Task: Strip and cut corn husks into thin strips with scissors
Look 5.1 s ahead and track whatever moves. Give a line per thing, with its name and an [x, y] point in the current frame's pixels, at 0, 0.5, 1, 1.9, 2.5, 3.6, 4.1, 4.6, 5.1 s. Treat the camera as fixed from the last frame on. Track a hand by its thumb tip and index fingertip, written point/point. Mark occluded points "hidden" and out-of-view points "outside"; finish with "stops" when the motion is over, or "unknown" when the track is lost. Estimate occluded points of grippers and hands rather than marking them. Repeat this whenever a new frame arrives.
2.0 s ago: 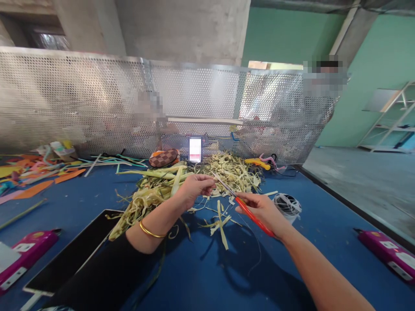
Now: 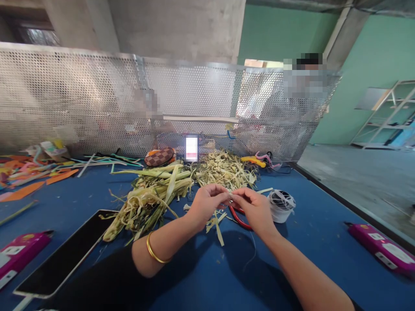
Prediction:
red and yellow scissors: [235, 213] [235, 213] [236, 205] [234, 197] [232, 200] [236, 201] [233, 220] stops
small corn husk piece: [230, 194] [229, 194] [223, 190] [212, 178] [212, 179] [220, 184] [219, 203] [217, 207] [228, 201]
left hand: [231, 195]/[229, 194] [231, 198]/[232, 198] [221, 189]/[219, 190] [209, 177]/[209, 178] [209, 179]/[212, 179] [220, 185]/[219, 185] [223, 208]/[220, 208] [219, 208]/[217, 210] [219, 211]/[214, 222]
right hand: [230, 195]/[230, 198] [232, 194]/[230, 198] [248, 213]/[239, 201] [228, 206]/[229, 190] [228, 207]/[225, 193] [239, 204]/[239, 198] [220, 205]/[219, 203] [219, 210]/[219, 212] [230, 201]/[230, 204]

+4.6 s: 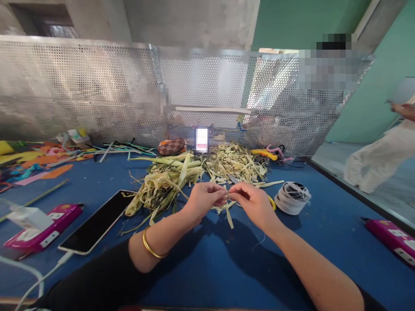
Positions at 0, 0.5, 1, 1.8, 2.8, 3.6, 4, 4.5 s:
cross-shaped corn husk figure: [228, 209] [227, 206] [228, 200] [229, 197] stops
small corn husk piece: [228, 191] [239, 187] [236, 189] [229, 195] [227, 195] hidden hidden hidden
left hand: [229, 192]/[228, 194] [229, 196]/[223, 206] [233, 199]/[231, 199] [234, 191]/[235, 200] stops
right hand: [230, 194]/[230, 196] [240, 187]/[241, 190] [238, 189]/[239, 193] [232, 195]/[233, 200] [232, 195]/[228, 198] [234, 194]/[234, 197] stops

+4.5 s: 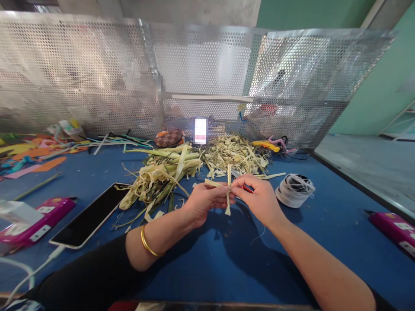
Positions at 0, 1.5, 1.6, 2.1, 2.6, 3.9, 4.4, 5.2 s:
left hand: [234, 188]/[232, 191] [235, 193]/[233, 194] [235, 191]/[233, 193] [237, 190]/[235, 188] [236, 192]/[232, 186] [231, 194]/[228, 192] [231, 198]/[231, 197] [229, 194]/[227, 193]

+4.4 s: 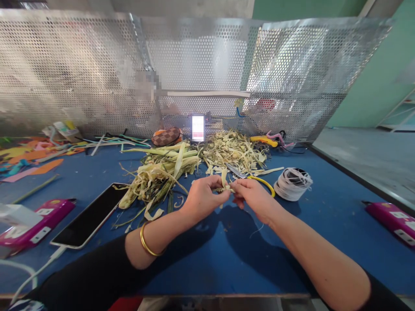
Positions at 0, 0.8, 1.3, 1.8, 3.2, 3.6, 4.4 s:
cross-shaped corn husk figure: [226, 187] [220, 190] [223, 188] [224, 190] [217, 185] [219, 187] [223, 190]
left hand: [229, 193]/[230, 192] [227, 189]/[225, 189] [233, 192]/[232, 188] [230, 189]/[228, 195] [222, 182]/[220, 185] [223, 185]/[223, 185] [226, 188]/[229, 189]
right hand: [226, 182]/[233, 194] [231, 185]/[229, 189] [229, 184]/[234, 195] [230, 183]/[234, 194] [251, 193]/[256, 199] [220, 183]/[227, 185] [228, 185]/[230, 186]

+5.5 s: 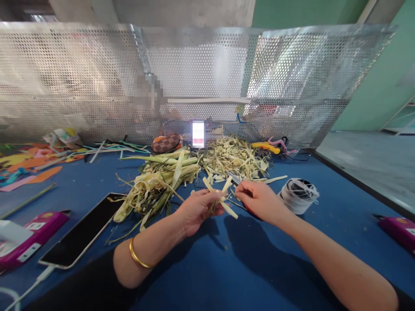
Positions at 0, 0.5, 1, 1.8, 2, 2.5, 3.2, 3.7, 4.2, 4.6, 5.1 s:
cross-shaped corn husk figure: [220, 198] [222, 199] [223, 203] [232, 220] [227, 205] [221, 199] [226, 211] [228, 212] [230, 201] [222, 196] [234, 215]
left hand: [225, 195]/[226, 195] [223, 198]/[224, 199] [229, 200]/[225, 202] [242, 221]/[240, 225] [235, 203]/[232, 206] [229, 195]/[225, 197] [241, 217]/[233, 212] [235, 214]/[229, 211] [235, 205]/[230, 199] [224, 199]/[221, 196] [240, 221]/[234, 214]
right hand: [237, 194]/[238, 200] [230, 200]/[234, 206] [233, 194]/[231, 201] [228, 208]/[235, 211] [228, 203]/[234, 207] [233, 202]/[230, 208] [230, 200]/[228, 206] [231, 199]/[231, 204] [229, 205]/[231, 206] [234, 196]/[230, 205] [232, 206]/[236, 208]

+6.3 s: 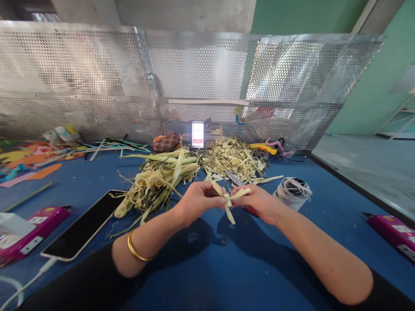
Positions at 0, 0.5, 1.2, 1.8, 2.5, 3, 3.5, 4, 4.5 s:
cross-shaped corn husk figure: [227, 200] [223, 209] [220, 195] [225, 200] [221, 203] [225, 214] [224, 197] [220, 189] [225, 198]
left hand: [231, 203]/[227, 198] [227, 213]/[224, 210] [221, 198]/[220, 195] [229, 203]/[225, 199] [226, 204]/[223, 201] [231, 218]/[229, 215] [226, 199]/[223, 194] [219, 189]/[220, 190] [230, 200]/[228, 198]
right hand: [228, 203]/[232, 203] [230, 196]/[229, 205] [226, 197]/[226, 204] [229, 205]/[230, 204] [230, 197]/[226, 205] [226, 215]/[229, 217] [227, 199]/[227, 200] [229, 191]/[230, 192] [226, 192]/[228, 195]

